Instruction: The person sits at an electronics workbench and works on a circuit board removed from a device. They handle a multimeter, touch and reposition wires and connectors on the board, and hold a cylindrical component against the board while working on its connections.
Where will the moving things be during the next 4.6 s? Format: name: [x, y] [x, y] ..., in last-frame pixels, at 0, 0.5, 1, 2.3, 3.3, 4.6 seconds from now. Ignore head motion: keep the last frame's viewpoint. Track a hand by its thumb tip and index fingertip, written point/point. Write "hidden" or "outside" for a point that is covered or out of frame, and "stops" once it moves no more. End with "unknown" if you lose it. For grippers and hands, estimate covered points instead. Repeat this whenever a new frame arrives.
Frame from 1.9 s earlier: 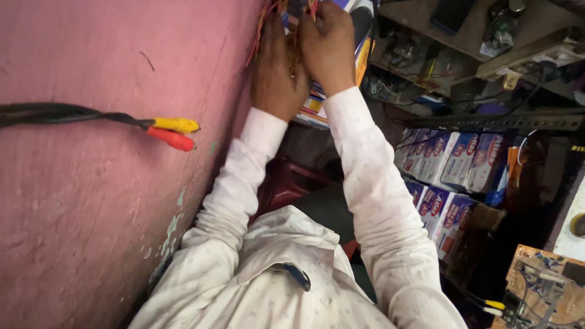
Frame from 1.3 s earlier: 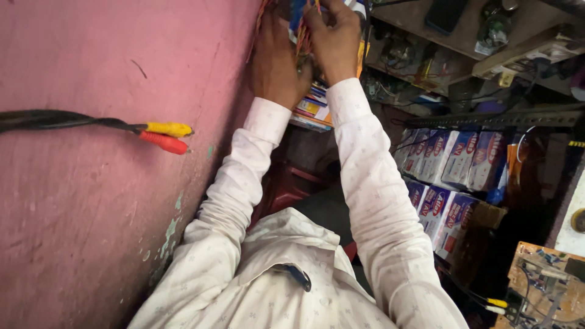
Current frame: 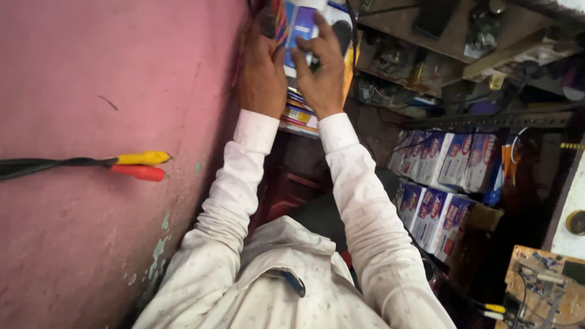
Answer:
yellow analog multimeter: hidden hidden outside outside outside [405, 307]
bundle of orange and red wires: [272, 23] [252, 20] hidden hidden [170, 16] [170, 16]
left hand: [284, 42]/[275, 29] [291, 48]/[274, 17] [296, 76]/[285, 58] [405, 286]/[422, 275] [405, 277]/[414, 277] [373, 274]/[382, 251]
right hand: [294, 52]/[298, 43] [293, 63]/[301, 39] [348, 168]/[354, 159] outside [403, 302]/[400, 300] [376, 317]/[372, 294]

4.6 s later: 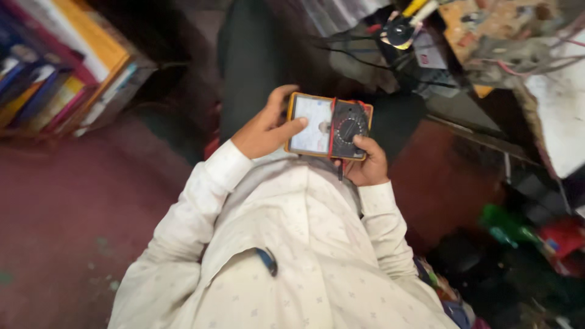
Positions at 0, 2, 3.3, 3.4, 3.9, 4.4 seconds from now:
right hand: [361, 138]/[343, 124] [398, 127]/[402, 133] [399, 110]/[411, 119] [399, 109]/[420, 119] [379, 98]/[420, 91] [390, 141]/[428, 131]

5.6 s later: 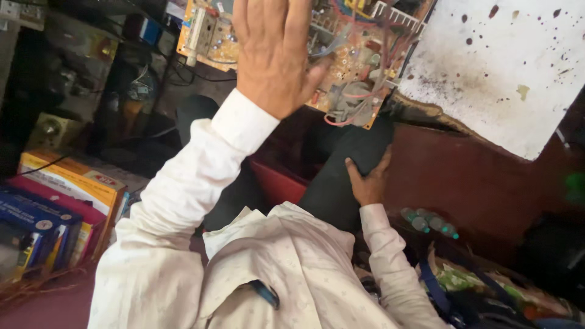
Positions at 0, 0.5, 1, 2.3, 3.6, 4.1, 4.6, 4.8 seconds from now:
left hand: [326, 57]/outside [331, 53]/outside [328, 50]/outside [315, 69]/[339, 41] [183, 113]/[163, 104] [255, 128]/[252, 121] [217, 124]/[212, 119] [206, 110]/[198, 104]

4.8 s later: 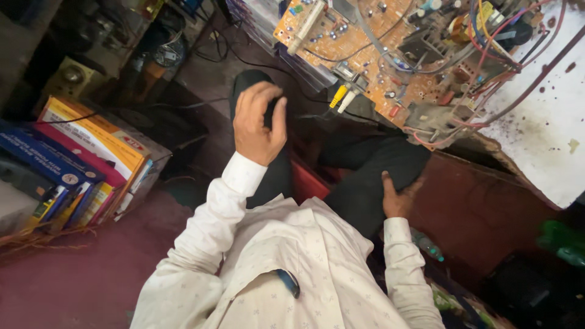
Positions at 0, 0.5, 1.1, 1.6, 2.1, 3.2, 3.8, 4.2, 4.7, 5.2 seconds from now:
left hand: [282, 99]/[279, 92] [315, 70]/[323, 47] [302, 86]/[275, 57] [280, 147]/[245, 110] [269, 122]/[246, 96] [303, 1]/outside outside outside [294, 2]/outside [292, 2]/outside
right hand: [384, 171]/[425, 172] [385, 171]/[425, 169] [384, 173]/[425, 170] [383, 171]/[425, 170] [383, 172]/[421, 172] [383, 169]/[426, 170] [385, 171]/[422, 163] [384, 170]/[427, 163] [384, 170]/[427, 163] [384, 170]/[402, 166]

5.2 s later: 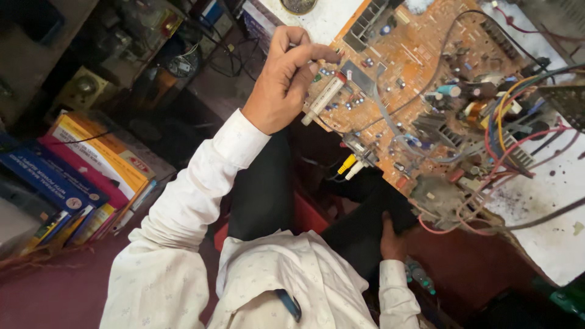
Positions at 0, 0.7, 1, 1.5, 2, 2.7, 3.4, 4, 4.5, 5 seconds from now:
left hand: [311, 68]/[332, 59] [316, 89]/[311, 70] [319, 87]/[312, 75] [325, 72]/[316, 62] [323, 70]/[315, 61] [305, 78]/[310, 66] [309, 81]/[334, 66] [305, 80]/[308, 70] [304, 81]/[319, 69] [312, 82]/[306, 75]
right hand: [386, 211]/[404, 207] [386, 210]/[408, 205] [389, 207]/[411, 204] [387, 207]/[435, 204] [386, 209]/[421, 204] [386, 207]/[423, 203] [387, 209]/[426, 207] stops

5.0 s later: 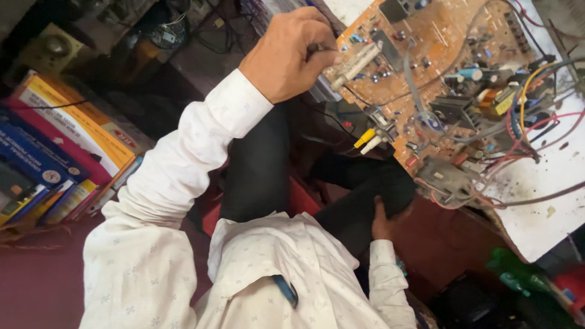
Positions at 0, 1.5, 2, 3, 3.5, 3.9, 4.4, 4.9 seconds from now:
left hand: [336, 56]/[331, 48] [375, 64]/[386, 57] [407, 68]/[411, 64] [416, 71]/[419, 73] [422, 68]/[426, 70] unknown

